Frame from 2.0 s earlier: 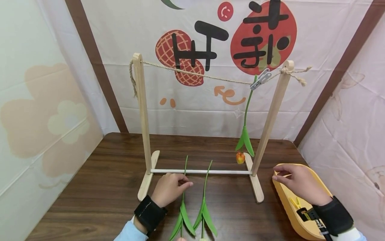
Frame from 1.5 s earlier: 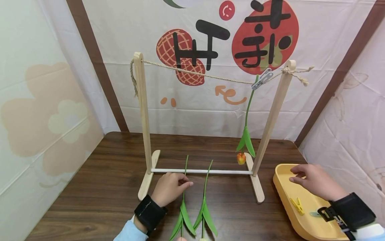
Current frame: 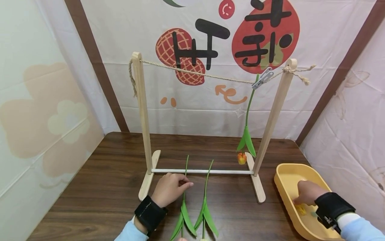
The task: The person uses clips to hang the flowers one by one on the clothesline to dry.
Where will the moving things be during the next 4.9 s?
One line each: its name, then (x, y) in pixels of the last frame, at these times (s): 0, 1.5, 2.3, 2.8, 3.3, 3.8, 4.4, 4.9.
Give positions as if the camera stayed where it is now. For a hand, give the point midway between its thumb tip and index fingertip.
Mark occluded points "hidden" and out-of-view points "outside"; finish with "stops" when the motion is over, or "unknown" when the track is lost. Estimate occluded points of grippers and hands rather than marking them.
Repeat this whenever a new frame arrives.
yellow clothespin: (301, 208) (302, 208) (310, 197) (308, 186) (297, 172) (281, 164) (264, 165) (251, 167)
right hand: (289, 199) (286, 195) (297, 190) (296, 179) (285, 169) (272, 162) (256, 162) (243, 164)

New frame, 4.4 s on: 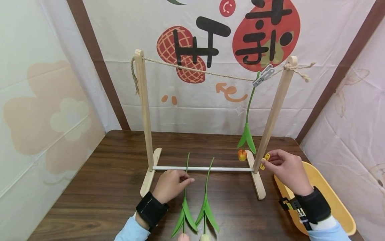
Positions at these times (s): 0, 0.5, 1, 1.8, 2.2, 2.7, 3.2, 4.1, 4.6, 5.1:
yellow clothespin: (265, 162) (252, 164) (241, 165) (233, 167) (231, 168) (232, 167) stops
left hand: (185, 180) (185, 180) (184, 180) (184, 179) (185, 179) (185, 179) (185, 179) (186, 177) (192, 175) (198, 180)
right hand: (256, 159) (243, 161) (234, 162) (226, 165) (225, 167) (226, 166) stops

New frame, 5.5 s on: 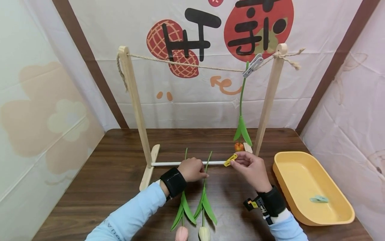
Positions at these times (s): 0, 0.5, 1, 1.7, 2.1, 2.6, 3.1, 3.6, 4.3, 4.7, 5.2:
white artificial tulip: (204, 193) (204, 193) (204, 193) (204, 193) (204, 192) (204, 192) (205, 192) (207, 192) (210, 187) (210, 180) (209, 167)
left hand: (197, 177) (196, 177) (197, 176) (196, 174) (195, 173) (196, 172) (199, 174) (203, 175) (207, 169) (204, 164) (203, 152)

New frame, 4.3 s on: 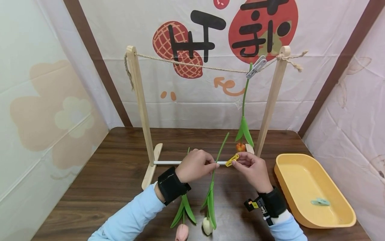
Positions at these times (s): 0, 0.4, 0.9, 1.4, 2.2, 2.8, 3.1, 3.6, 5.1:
yellow clothespin: (232, 160) (232, 160) (232, 160) (232, 161) (232, 161) (233, 160) (233, 160) (235, 160) (247, 140)
white artificial tulip: (212, 185) (211, 178) (211, 165) (211, 152) (209, 136) (209, 124) (210, 122) stops
left hand: (209, 168) (206, 163) (206, 151) (204, 139) (203, 126) (202, 113) (203, 111) (203, 109) (203, 108)
right hand: (226, 159) (225, 159) (225, 159) (226, 159) (226, 159) (227, 158) (227, 158) (229, 158) (242, 140)

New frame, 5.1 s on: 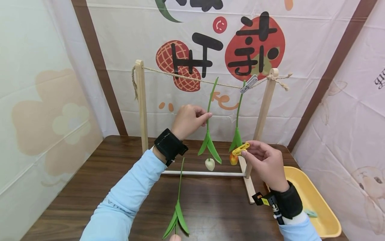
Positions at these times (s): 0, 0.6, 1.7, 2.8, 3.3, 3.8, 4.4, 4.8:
yellow clothespin: (241, 149) (239, 124) (231, 87) (223, 81) (219, 82) (217, 84) stops
right hand: (236, 149) (236, 124) (228, 85) (220, 78) (216, 77) (214, 79) stops

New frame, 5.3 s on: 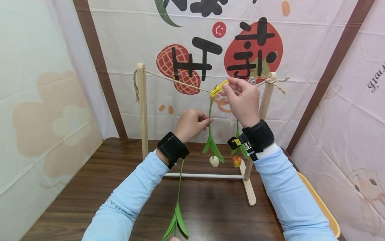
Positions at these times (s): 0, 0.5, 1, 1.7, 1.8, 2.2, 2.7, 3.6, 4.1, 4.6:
left hand: (204, 122) (201, 122) (199, 122) (196, 124) (195, 124) (194, 126) (193, 130) (193, 136) (191, 140) (190, 143)
right hand: (216, 82) (218, 83) (222, 85) (223, 92) (223, 94) (223, 100) (223, 110) (221, 123) (221, 130) (221, 134)

